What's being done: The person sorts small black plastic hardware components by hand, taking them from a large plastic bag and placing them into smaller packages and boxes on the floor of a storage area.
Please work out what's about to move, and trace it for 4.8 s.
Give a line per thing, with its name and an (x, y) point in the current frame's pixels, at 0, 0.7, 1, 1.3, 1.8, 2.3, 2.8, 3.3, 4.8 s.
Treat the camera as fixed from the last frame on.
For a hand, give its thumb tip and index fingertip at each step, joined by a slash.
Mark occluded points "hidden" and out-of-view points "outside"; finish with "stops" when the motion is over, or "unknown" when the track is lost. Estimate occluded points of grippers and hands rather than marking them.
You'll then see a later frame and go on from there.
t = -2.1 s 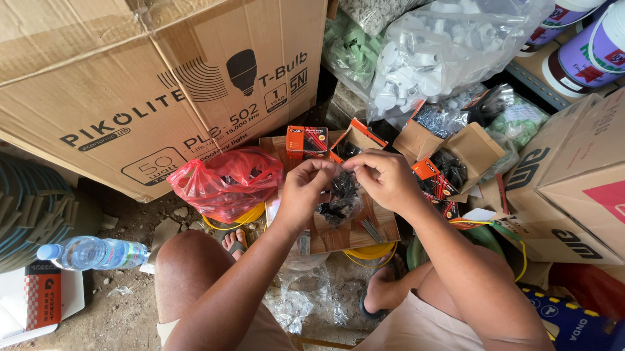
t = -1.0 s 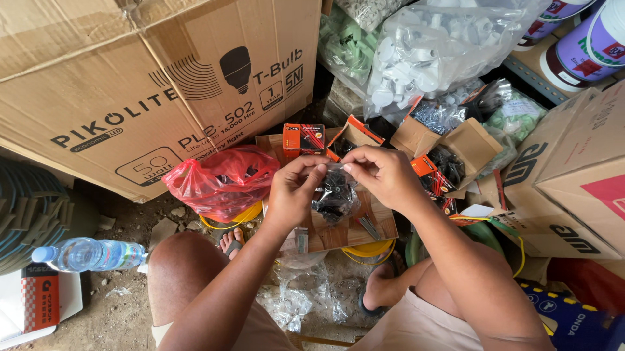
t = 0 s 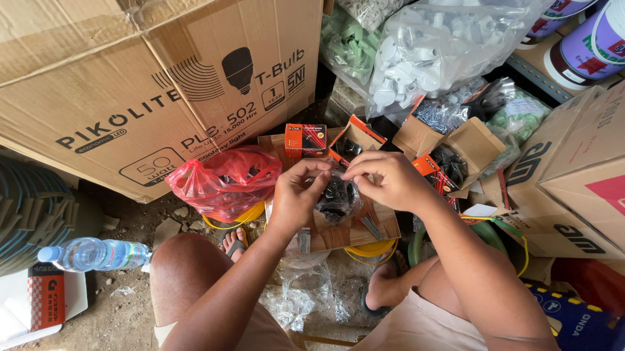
small metal and pink stapler: (371, 227) (371, 227) (371, 227) (371, 227) (372, 231) (361, 199) (358, 187) (355, 189) (375, 189)
left hand: (329, 171)/(330, 164) (336, 179)/(335, 175) (329, 171)/(331, 170) (332, 174)/(332, 174) (330, 176)/(332, 175) (328, 176)/(330, 175) (334, 177)/(336, 177) (341, 181)/(343, 180) (338, 183)/(340, 180)
right hand: (356, 176)/(346, 180) (352, 177)/(352, 180) (349, 181)/(349, 181) (352, 190)/(352, 187) (355, 222)/(377, 219) (359, 211)/(362, 199) (351, 195)/(350, 175) (350, 199)/(353, 180) (364, 198)/(363, 183)

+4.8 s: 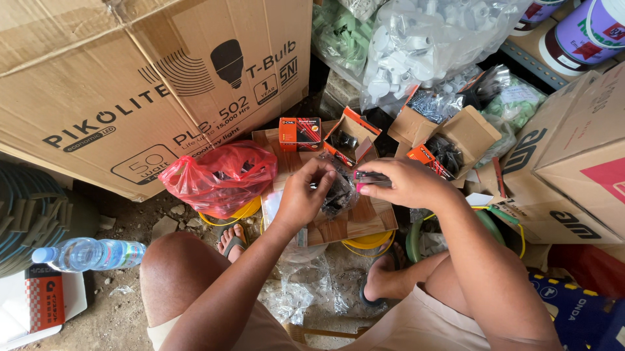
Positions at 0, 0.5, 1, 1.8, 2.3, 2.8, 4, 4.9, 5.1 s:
small clear plastic packet of black screws: (339, 178) (340, 185) (340, 186) (335, 180) (334, 178) (329, 174) (307, 164) (286, 168) (283, 168)
small metal and pink stapler: (369, 179) (355, 187) (355, 187) (358, 161) (357, 171) (360, 163) (370, 156) (370, 208) (370, 218)
left hand: (332, 175)/(335, 171) (341, 181)/(344, 177) (339, 183)/(344, 181) (332, 172)/(334, 173) (326, 170)/(329, 173) (311, 163)/(317, 169) (303, 157)/(302, 155) (280, 153)/(284, 152) (278, 153)/(281, 152)
right hand: (358, 189)/(357, 174) (349, 198)/(351, 182) (348, 195)/(350, 184) (358, 165)/(354, 164) (347, 181)/(361, 183) (349, 172)/(355, 181) (356, 155)/(361, 163) (367, 204)/(374, 202) (364, 207)/(376, 206)

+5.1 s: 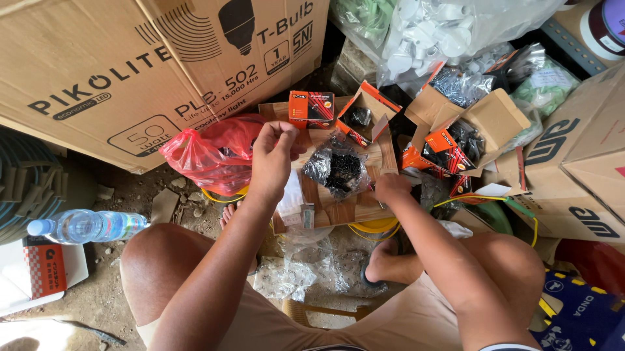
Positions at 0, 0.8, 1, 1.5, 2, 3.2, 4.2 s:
small clear plastic bag: hidden (297, 199) (298, 190) (305, 156) (322, 148) (324, 124) (312, 134)
left hand: (292, 130)/(296, 130) (298, 129)/(303, 129) (298, 129)/(303, 129) (293, 136)/(281, 131) (329, 136)/(322, 138) (339, 134)/(323, 125) (313, 132)/(319, 135)
right hand: (373, 190)/(385, 189) (293, 193)/(301, 194) (298, 190)/(302, 191) (305, 169)/(305, 173) (317, 158)/(319, 162) (339, 141)/(338, 142) (345, 175)/(344, 170)

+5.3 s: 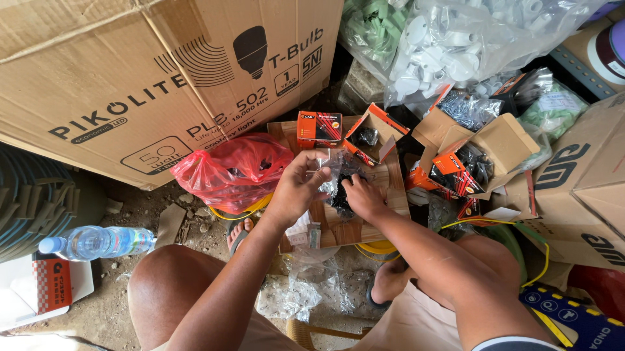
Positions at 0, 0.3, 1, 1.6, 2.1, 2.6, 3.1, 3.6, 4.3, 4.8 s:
small clear plastic bag: (328, 166) (329, 166) (331, 167) (333, 166) (339, 167) (341, 174) (344, 175) (347, 174) (355, 171) (360, 173)
left hand: (328, 168)/(326, 157) (329, 168)/(328, 157) (330, 171)/(326, 160) (332, 172)/(328, 158) (340, 177)/(336, 162) (351, 181)/(346, 164) (344, 184)/(353, 164) (342, 192)/(357, 175) (338, 179)/(355, 169) (341, 174)/(360, 166)
right hand: (347, 198)/(348, 185) (344, 198)/(344, 192) (342, 203)/(340, 196) (347, 181)/(344, 179) (362, 157)/(355, 153) (353, 169)/(348, 167) (353, 182)/(353, 174) (359, 174)/(353, 177) (361, 178)/(358, 181) (368, 181)/(366, 184)

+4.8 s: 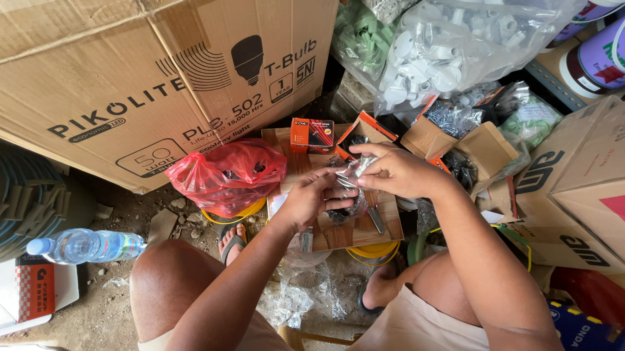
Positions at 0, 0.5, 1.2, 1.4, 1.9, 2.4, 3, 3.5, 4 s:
small clear plastic bag: (352, 175) (347, 179) (342, 176) (342, 178) (346, 173) (337, 178) (326, 170) stops
left hand: (334, 177)/(351, 169) (337, 174)/(354, 170) (340, 192)/(336, 174) (339, 193)/(335, 179) (341, 191)/(339, 179) (352, 204)/(339, 164) (334, 191)/(321, 168) stops
right hand: (359, 182)/(357, 185) (354, 190)/(347, 191) (358, 176)/(348, 163) (356, 176)/(346, 168) (355, 157)/(357, 160) (348, 166)/(350, 175) (346, 193)/(348, 200) (337, 211)/(338, 209) (340, 208)/(342, 208)

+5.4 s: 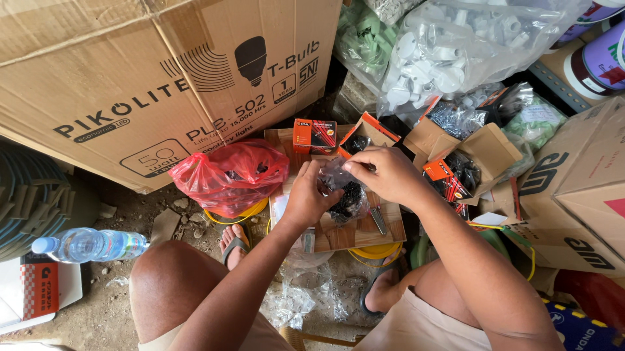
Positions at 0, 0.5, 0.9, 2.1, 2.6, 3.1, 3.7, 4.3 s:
small clear plastic bag: (334, 175) (325, 166) (322, 165) (333, 170) (335, 172) (333, 175) (338, 173) (340, 169)
left hand: (339, 194)/(328, 166) (338, 184)/(321, 161) (334, 184)/(317, 162) (335, 189)/(320, 164) (341, 192)/(328, 165) (343, 191)/(329, 165) (334, 182)/(330, 159) (322, 168)/(330, 170)
right hand: (351, 161)/(347, 168) (347, 186)/(350, 191) (339, 209)/(350, 211) (360, 158)/(355, 151) (356, 152)/(355, 146) (350, 165)/(350, 159) (352, 166)/(352, 170) (355, 170)/(349, 160)

